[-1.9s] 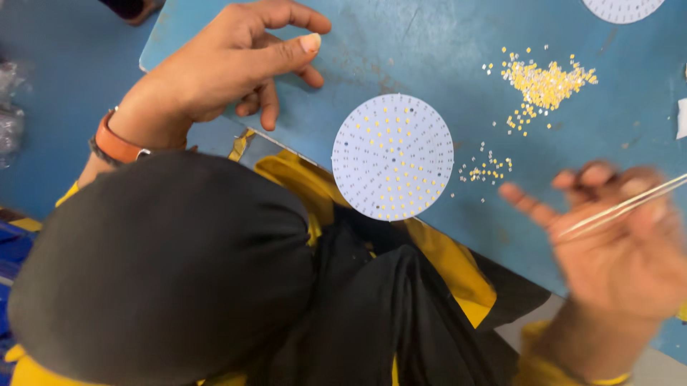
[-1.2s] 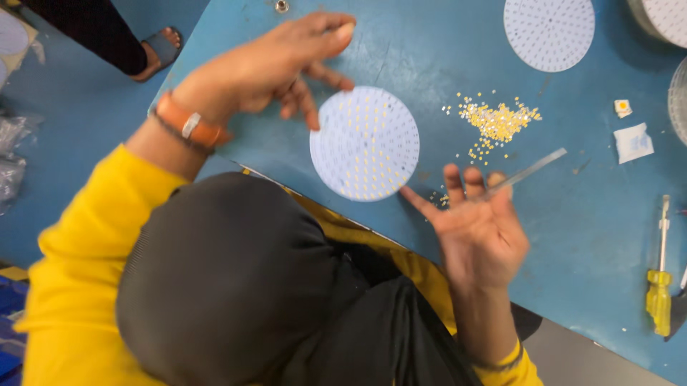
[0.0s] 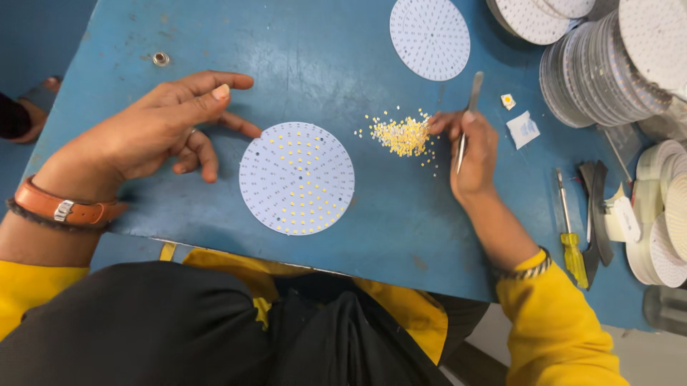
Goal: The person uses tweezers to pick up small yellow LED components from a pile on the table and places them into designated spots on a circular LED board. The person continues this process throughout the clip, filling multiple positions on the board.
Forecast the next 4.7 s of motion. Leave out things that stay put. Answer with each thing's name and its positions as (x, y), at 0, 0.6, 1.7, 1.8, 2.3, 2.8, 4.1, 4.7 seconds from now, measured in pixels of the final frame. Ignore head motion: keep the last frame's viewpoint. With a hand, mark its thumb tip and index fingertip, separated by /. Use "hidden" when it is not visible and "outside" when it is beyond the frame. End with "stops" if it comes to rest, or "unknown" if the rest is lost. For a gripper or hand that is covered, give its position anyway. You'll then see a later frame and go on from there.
metal tweezers: (468, 121) (469, 289) (409, 288) (408, 287) (397, 287) (398, 289) (381, 298) (404, 280)
round white LED board with yellow chips: (297, 179) (297, 179) (303, 221) stops
left hand: (222, 91)/(246, 82) (314, 104)/(305, 98) (335, 169)/(341, 147) (337, 171)/(343, 147) (333, 174)/(341, 149) (334, 173)/(344, 151) (335, 185)/(348, 157) (339, 181)/(351, 156)
right hand: (471, 117)/(453, 136) (459, 285)/(455, 274) (397, 272)/(404, 267) (395, 273)/(404, 268) (385, 276)/(393, 270) (387, 280)/(395, 272) (366, 288)/(375, 283) (392, 270)/(397, 260)

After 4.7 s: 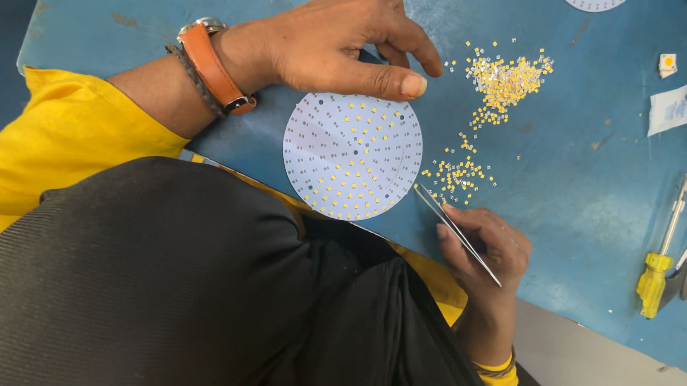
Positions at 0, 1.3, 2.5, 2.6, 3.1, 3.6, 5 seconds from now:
metal tweezers: (458, 236) (415, 250) (455, 236) (454, 237) (503, 233) (459, 255) (487, 232)
round white LED board with yellow chips: (353, 152) (350, 157) (340, 166) stops
left hand: (414, 100)/(428, 67) (409, 116)/(427, 81) (403, 127)/(424, 80) (401, 131)/(425, 86) (403, 118)/(425, 84) (414, 108)/(434, 77) (436, 92)/(443, 67)
right hand: (444, 222)/(454, 212) (403, 234)/(415, 226) (442, 219)/(451, 210) (440, 219)/(449, 211) (520, 241)/(497, 244) (448, 239)/(450, 230) (466, 207)/(478, 202)

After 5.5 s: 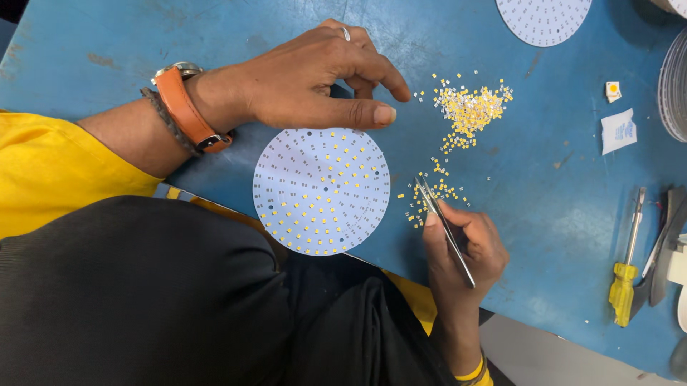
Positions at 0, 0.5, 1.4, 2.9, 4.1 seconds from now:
metal tweezers: (447, 232) (445, 225) (335, 228) (461, 223) (371, 230)
left hand: (386, 125)/(398, 97) (385, 128)/(395, 97) (382, 127)/(390, 112) (370, 123)/(387, 88) (353, 130)/(369, 103)
right hand: (431, 215)/(443, 205) (431, 209)/(443, 199) (320, 213)/(328, 205) (445, 209)/(456, 200) (357, 212)/(369, 204)

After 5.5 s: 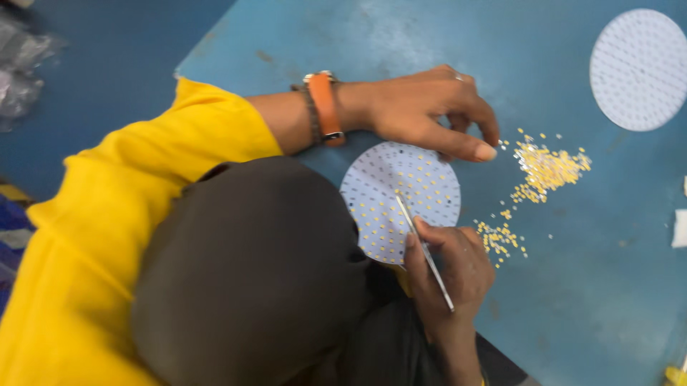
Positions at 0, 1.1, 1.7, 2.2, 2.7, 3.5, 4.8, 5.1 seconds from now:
metal tweezers: (425, 252) (525, 286) (523, 270) (521, 287) (434, 280) (486, 282) (440, 270) (493, 283)
left hand: (485, 159)/(488, 148) (467, 170)/(475, 149) (458, 170)/(469, 146) (467, 162)/(473, 140) (471, 158)/(473, 140) (467, 159)/(475, 138) (469, 161)/(471, 146) (464, 162)/(471, 146)
right hand: (411, 235)/(422, 226) (504, 259)/(515, 255) (508, 254)/(517, 248) (497, 264)/(505, 263) (421, 261)/(433, 259) (476, 266)/(486, 259) (424, 258)/(433, 246) (474, 265)/(483, 257)

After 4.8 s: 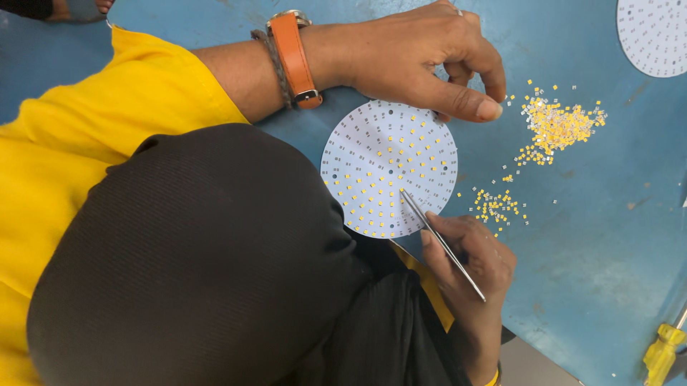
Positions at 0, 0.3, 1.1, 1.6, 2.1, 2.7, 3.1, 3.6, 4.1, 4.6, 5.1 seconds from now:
metal tweezers: (443, 246) (501, 258) (429, 244) (463, 225) (394, 210) (519, 252) (507, 257) (493, 251) (447, 264) (487, 265) (489, 250)
left hand: (490, 123)/(490, 104) (484, 124)/(489, 105) (495, 130)/(495, 115) (480, 129)/(477, 123) (479, 131)/(477, 120) (482, 129)/(489, 108) (480, 133)/(491, 107) (476, 133)/(486, 101) (471, 125)/(478, 103) (477, 120)/(480, 100) (464, 123)/(473, 100)
right hand: (426, 232)/(437, 219) (481, 240)/(491, 231) (416, 229)/(429, 220) (430, 211)/(440, 193) (380, 197)/(392, 186) (506, 227)/(513, 225) (496, 236)/(506, 232) (482, 234)/(496, 231) (429, 249)/(441, 246) (465, 242)/(474, 236) (480, 233)/(489, 226)

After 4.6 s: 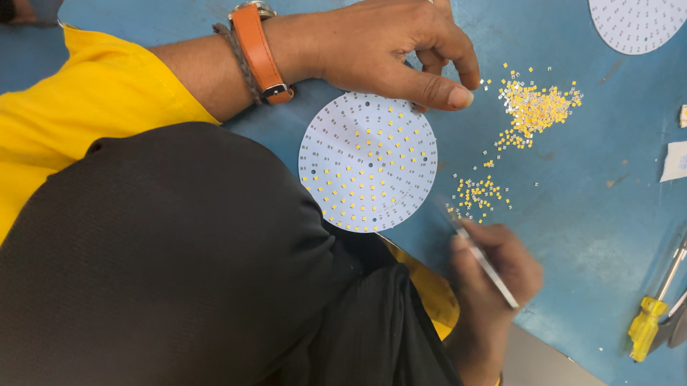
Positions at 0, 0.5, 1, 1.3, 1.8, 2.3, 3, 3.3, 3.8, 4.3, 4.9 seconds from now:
metal tweezers: (480, 257) (482, 242) (480, 244) (416, 266) (411, 267) (479, 258) (471, 251) (475, 253) (388, 188) (402, 194) (486, 247)
left hand: (462, 108)/(467, 86) (450, 112)/(459, 86) (451, 113)/(461, 85) (457, 111)/(467, 87) (453, 106)/(460, 85) (453, 107)/(464, 77) (443, 105)/(456, 73) (454, 94)/(466, 74) (455, 110)/(462, 98) (459, 112)/(465, 100) (474, 100)/(484, 76)
right hand: (457, 235)/(466, 228) (472, 224)/(482, 217) (464, 225)/(476, 219) (403, 250)/(417, 248) (400, 249)/(415, 245) (470, 236)/(481, 232) (461, 231)/(473, 226) (460, 228)/(471, 223) (371, 167)/(386, 164) (391, 181)/(405, 174) (478, 227)/(490, 225)

